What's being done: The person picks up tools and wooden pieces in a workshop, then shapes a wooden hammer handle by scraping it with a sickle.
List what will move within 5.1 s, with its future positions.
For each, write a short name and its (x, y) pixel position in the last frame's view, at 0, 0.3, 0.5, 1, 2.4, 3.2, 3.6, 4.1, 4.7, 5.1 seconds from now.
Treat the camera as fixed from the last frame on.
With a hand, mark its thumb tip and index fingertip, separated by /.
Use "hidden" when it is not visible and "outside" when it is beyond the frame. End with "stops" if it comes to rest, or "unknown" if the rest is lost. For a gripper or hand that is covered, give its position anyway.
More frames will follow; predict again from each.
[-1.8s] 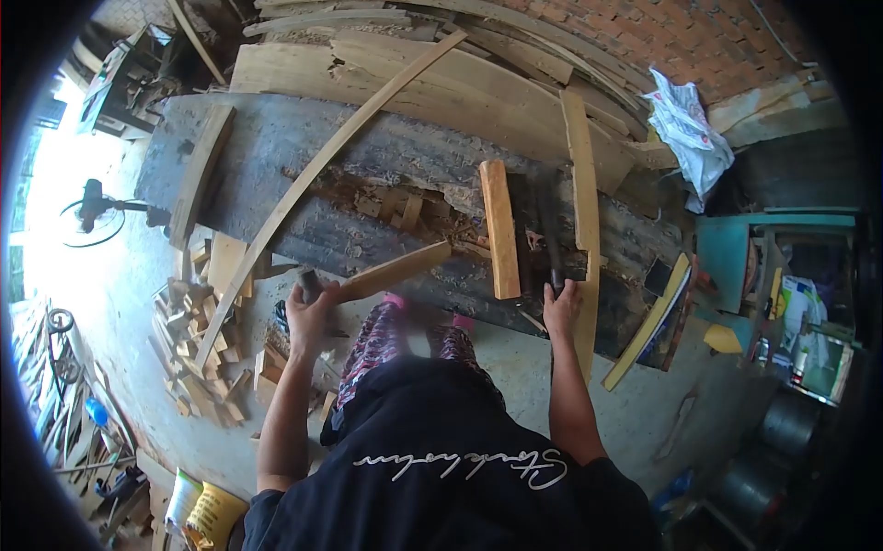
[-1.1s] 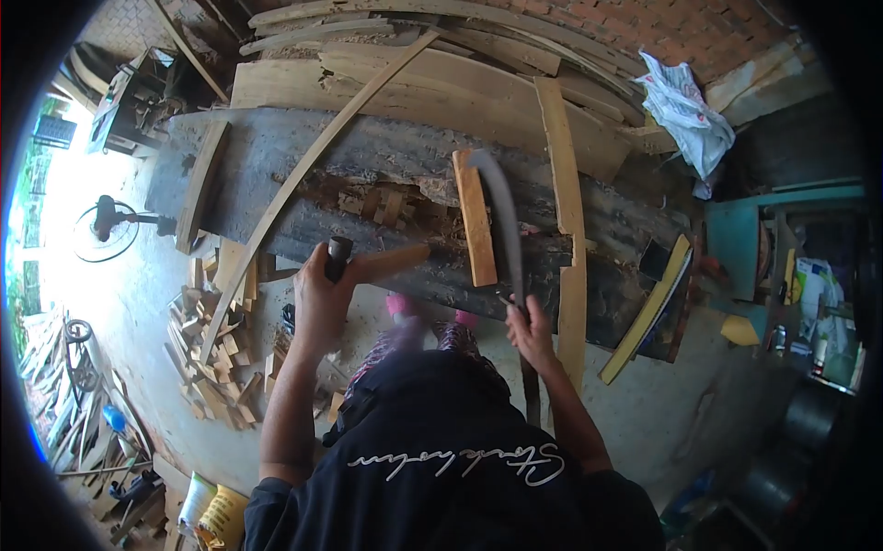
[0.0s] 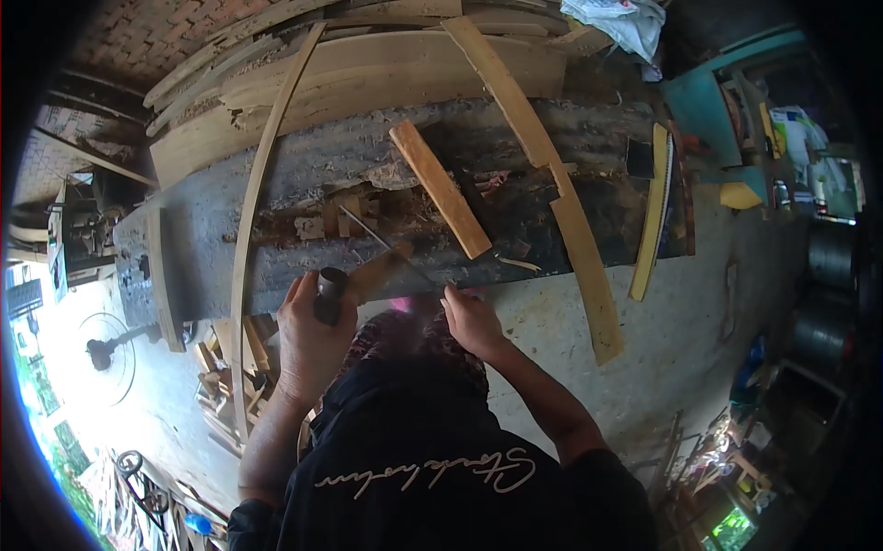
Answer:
claw hammer with wooden handle: (364, 280) (367, 277) (352, 276) (356, 274) (366, 269) (357, 275) (357, 277) (344, 281) (347, 277) (352, 275)
long-handled sickle: (436, 287) (420, 306) (415, 305) (435, 310) (438, 290) (430, 311) (425, 320) (424, 313) (416, 323) (420, 323)
left hand: (348, 294)/(328, 280) (347, 290)/(329, 273) (330, 278)/(312, 261) (335, 283)/(316, 265) (348, 267)/(334, 254) (332, 269)/(324, 254) (333, 270)/(324, 258) (318, 274)/(308, 266) stops
right hand: (443, 307)/(447, 299) (435, 322)/(438, 317) (432, 322)/(433, 314) (447, 321)/(452, 320) (444, 308)/(451, 308) (442, 329)/(447, 325) (435, 333)/(444, 331) (428, 328)/(435, 326) stops

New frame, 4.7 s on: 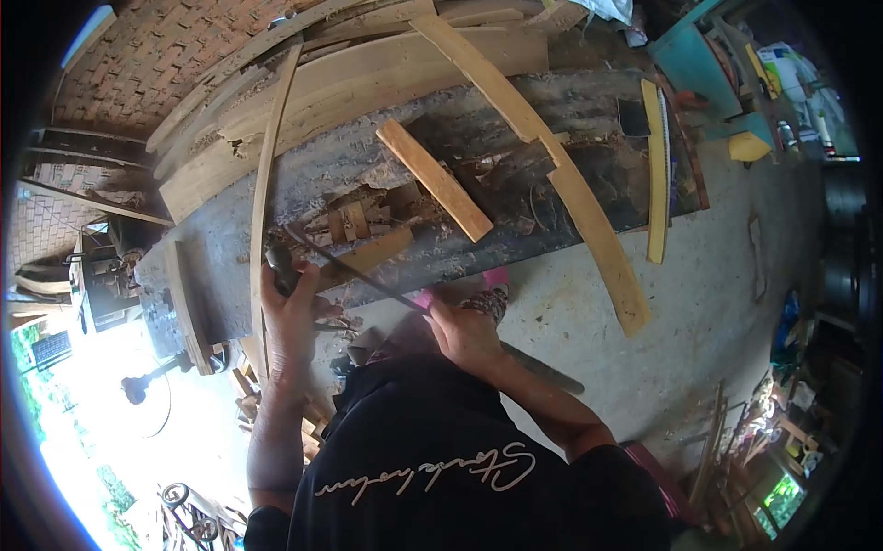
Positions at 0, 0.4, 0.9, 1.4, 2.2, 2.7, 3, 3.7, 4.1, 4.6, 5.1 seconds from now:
long-handled sickle: (418, 309) (421, 308) (450, 277) (450, 277) (426, 286) (438, 276) (436, 279) (439, 289) (447, 281) (445, 277) (434, 289)
left hand: (310, 266)/(301, 261) (314, 265)/(306, 258) (319, 251)/(310, 245) (315, 250)/(309, 242) (309, 248)/(302, 238) (323, 255)/(313, 243) (315, 255)/(308, 246) (323, 255)/(316, 246) stops
right hand: (432, 315)/(440, 312) (437, 314)/(441, 309) (452, 295)/(460, 293) (456, 291)/(462, 287) (439, 297)/(448, 294) (441, 292)/(450, 288) (440, 293)/(447, 290) (442, 298)/(448, 293) (445, 295)/(452, 290) (454, 296)/(458, 291) (443, 297)/(450, 290)

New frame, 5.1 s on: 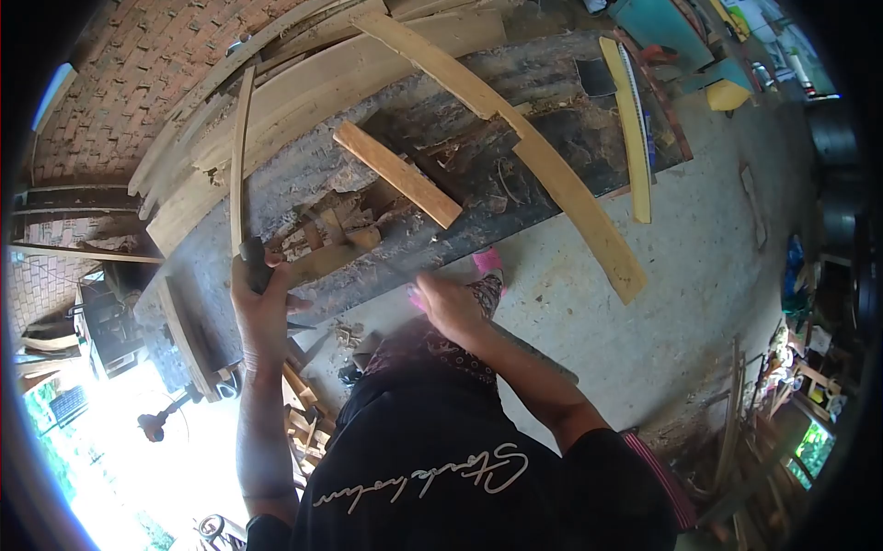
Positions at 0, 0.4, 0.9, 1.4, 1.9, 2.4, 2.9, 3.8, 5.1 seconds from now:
claw hammer with wooden handle: (310, 266) (303, 265) (294, 264) (286, 268) (286, 276) (283, 280) (289, 290) (315, 261) (310, 252)
long-handled sickle: (410, 282) (413, 281) (411, 270) (400, 288) (407, 284) (409, 271) (413, 268) (405, 212) (382, 268)
left hand: (281, 263)/(273, 254) (275, 264)/(267, 254) (260, 261)/(254, 254) (249, 268)/(245, 260) (253, 280)/(248, 269) (245, 286)/(242, 280) (257, 296)/(247, 284) (282, 277)/(276, 260) (263, 255)/(268, 278)
right hand: (420, 289)/(426, 282) (416, 291)/(423, 285) (417, 283)/(424, 279) (413, 294)/(417, 286) (411, 292)/(418, 285) (418, 287)/(421, 279) (422, 283)/(426, 276) (421, 225)/(398, 215) (402, 273)/(414, 280)

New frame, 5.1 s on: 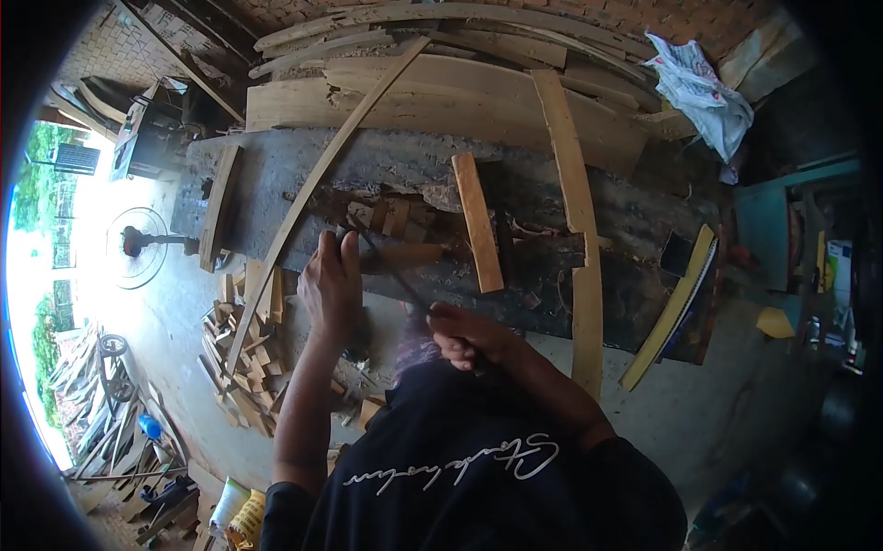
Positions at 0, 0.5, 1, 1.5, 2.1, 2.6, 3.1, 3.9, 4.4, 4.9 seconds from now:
claw hammer with wooden handle: (384, 258) (379, 257) (372, 248) (359, 250) (357, 250) (363, 253) (377, 253) (397, 272) (389, 273) (419, 280)
long-handled sickle: (424, 304) (425, 297) (415, 289) (386, 292) (374, 299) (409, 302) (449, 298) (414, 322) (426, 307) (463, 302)
left hand: (349, 236)/(339, 250) (349, 236)/(330, 247) (335, 225)/(319, 233) (314, 230)/(304, 231) (314, 231)/(302, 229) (320, 235)/(307, 230) (340, 240)/(326, 227) (353, 268)/(340, 255) (344, 263)/(327, 242) (389, 311)/(408, 314)
right hand: (435, 320)/(438, 328) (433, 309)/(437, 315) (414, 316)/(420, 312) (390, 319)/(393, 311) (379, 331)/(373, 315) (413, 326)/(411, 314) (450, 316)/(456, 319) (418, 358)/(411, 340) (429, 334)/(437, 331) (462, 315)/(458, 320)

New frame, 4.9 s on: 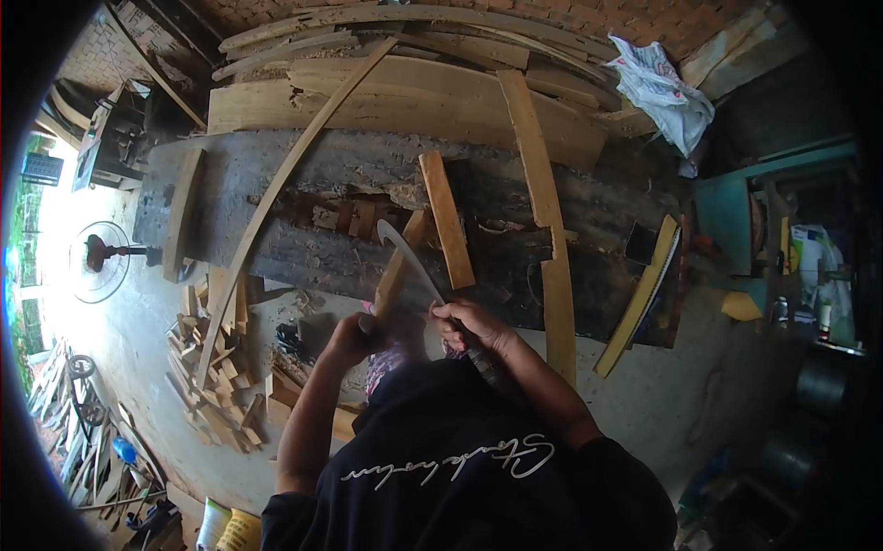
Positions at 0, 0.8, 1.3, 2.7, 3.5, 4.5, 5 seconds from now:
claw hammer with wooden handle: (390, 280) (374, 295) (315, 284) (305, 300) (294, 298) (286, 297) (282, 290)
long-handled sickle: (439, 298) (452, 293) (415, 296) (363, 305) (373, 305) (306, 329) (337, 293)
left hand: (362, 312)/(381, 314) (380, 295)/(362, 272) (318, 265)/(303, 266) (248, 315)/(253, 315) (259, 298)/(260, 304) (246, 314)/(247, 315) (239, 294)/(240, 297)
right hand: (439, 311)/(435, 316) (469, 288)/(436, 304) (425, 296)/(423, 310) (363, 302)/(375, 322) (379, 299)/(380, 318) (308, 335)/(321, 343) (340, 292)/(348, 306)

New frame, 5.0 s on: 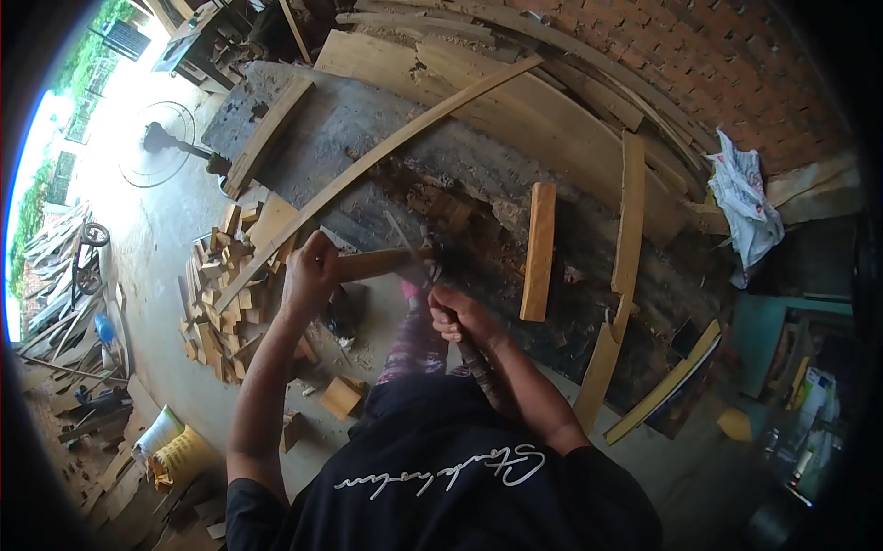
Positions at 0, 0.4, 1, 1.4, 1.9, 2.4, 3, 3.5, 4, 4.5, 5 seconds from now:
claw hammer with wooden handle: (378, 262) (377, 256) (378, 246) (377, 242) (375, 241) (375, 243) (367, 254) (366, 258) (371, 273) (397, 308) (437, 296)
long-handled sickle: (430, 287) (426, 286) (423, 273) (417, 271) (419, 272) (429, 275) (430, 287) (415, 302) (433, 305) (534, 315) (666, 327)
left hand: (330, 248)/(327, 251) (329, 237)/(328, 239) (333, 221)/(331, 223) (336, 219)/(334, 222) (333, 217)/(332, 219) (328, 222)/(327, 224) (318, 237)/(317, 239) (318, 245)/(316, 248) (320, 274)/(318, 270) (404, 331)/(396, 317) (433, 334)/(423, 311)
right hand: (435, 287)/(436, 303) (427, 286)/(429, 302) (430, 268)/(430, 285) (422, 276)/(425, 292) (425, 276)/(427, 291) (430, 276)/(434, 292) (428, 288)/(431, 301) (414, 308)/(418, 315) (436, 315)/(437, 322) (550, 317)/(527, 330) (674, 357)/(641, 334)

